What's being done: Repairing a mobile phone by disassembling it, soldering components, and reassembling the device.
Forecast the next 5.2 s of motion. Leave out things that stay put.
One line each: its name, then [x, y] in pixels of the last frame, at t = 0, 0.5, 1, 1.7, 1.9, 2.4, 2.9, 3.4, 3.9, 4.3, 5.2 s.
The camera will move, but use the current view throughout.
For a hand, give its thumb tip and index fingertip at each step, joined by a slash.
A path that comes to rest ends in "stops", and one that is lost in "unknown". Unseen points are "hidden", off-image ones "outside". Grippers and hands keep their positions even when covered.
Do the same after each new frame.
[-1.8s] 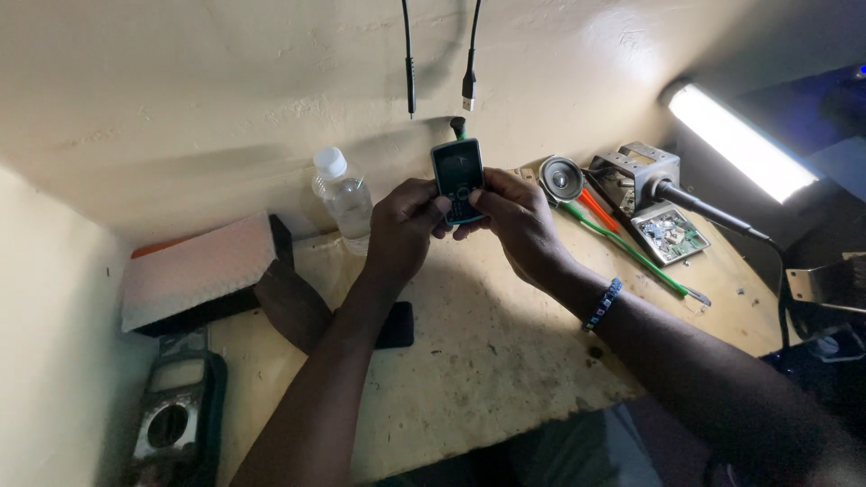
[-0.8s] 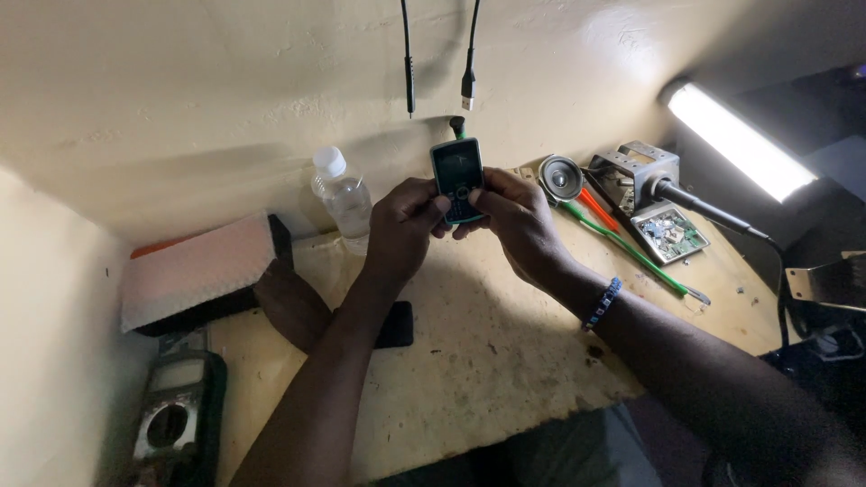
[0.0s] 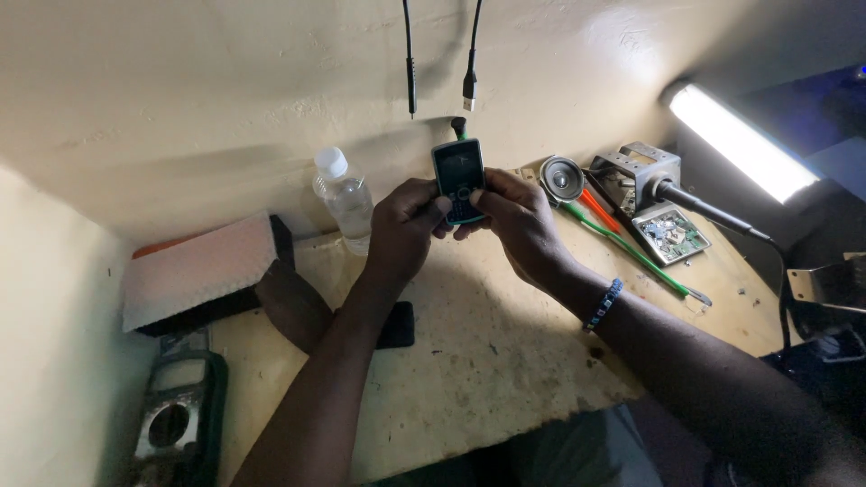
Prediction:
small black keypad phone: [460, 181] [460, 182] [461, 181] [461, 181] [461, 181] [461, 182] [456, 180] [461, 224] [471, 293] [477, 303] [471, 304]
phone battery with thin wires: hidden hidden hidden hidden hidden hidden hidden hidden [473, 283] [480, 290] [457, 269]
left hand: [443, 198]/[450, 195] [444, 198]/[451, 196] [443, 200]/[450, 193] [444, 198]/[452, 194] [444, 199]/[450, 195] [443, 199]/[450, 193] [446, 201]/[446, 179] [462, 248]/[466, 199] [475, 281]/[472, 253] [484, 298]/[479, 266] [472, 256]/[486, 258]
right hand: [471, 195]/[457, 181] [471, 196]/[458, 184] [471, 196]/[456, 183] [470, 194]/[457, 180] [471, 195]/[458, 181] [469, 196]/[455, 182] [472, 200]/[461, 177] [484, 236]/[468, 204] [501, 282]/[485, 268] [503, 263]/[498, 267] [502, 255]/[477, 257]

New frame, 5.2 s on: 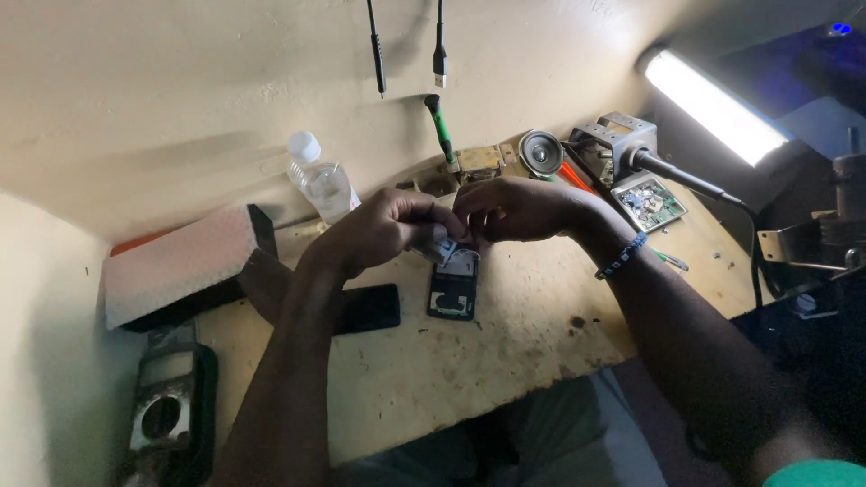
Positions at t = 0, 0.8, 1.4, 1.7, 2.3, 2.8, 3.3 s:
small black keypad phone: [455, 281] [454, 254] [457, 244] stops
phone battery with thin wires: [438, 248] [415, 254] [402, 277] stops
left hand: [450, 233]/[464, 235] [454, 228]/[457, 232] [444, 273]/[443, 266] [440, 271]/[441, 264] [440, 271]/[439, 265] [447, 263]/[442, 265] [449, 269]/[442, 269]
right hand: [482, 231]/[457, 235] [482, 269]/[487, 241] [458, 237]/[441, 215] [461, 221]/[472, 214] [521, 129]/[517, 136] [617, 158]/[614, 172] [691, 165]/[679, 160]

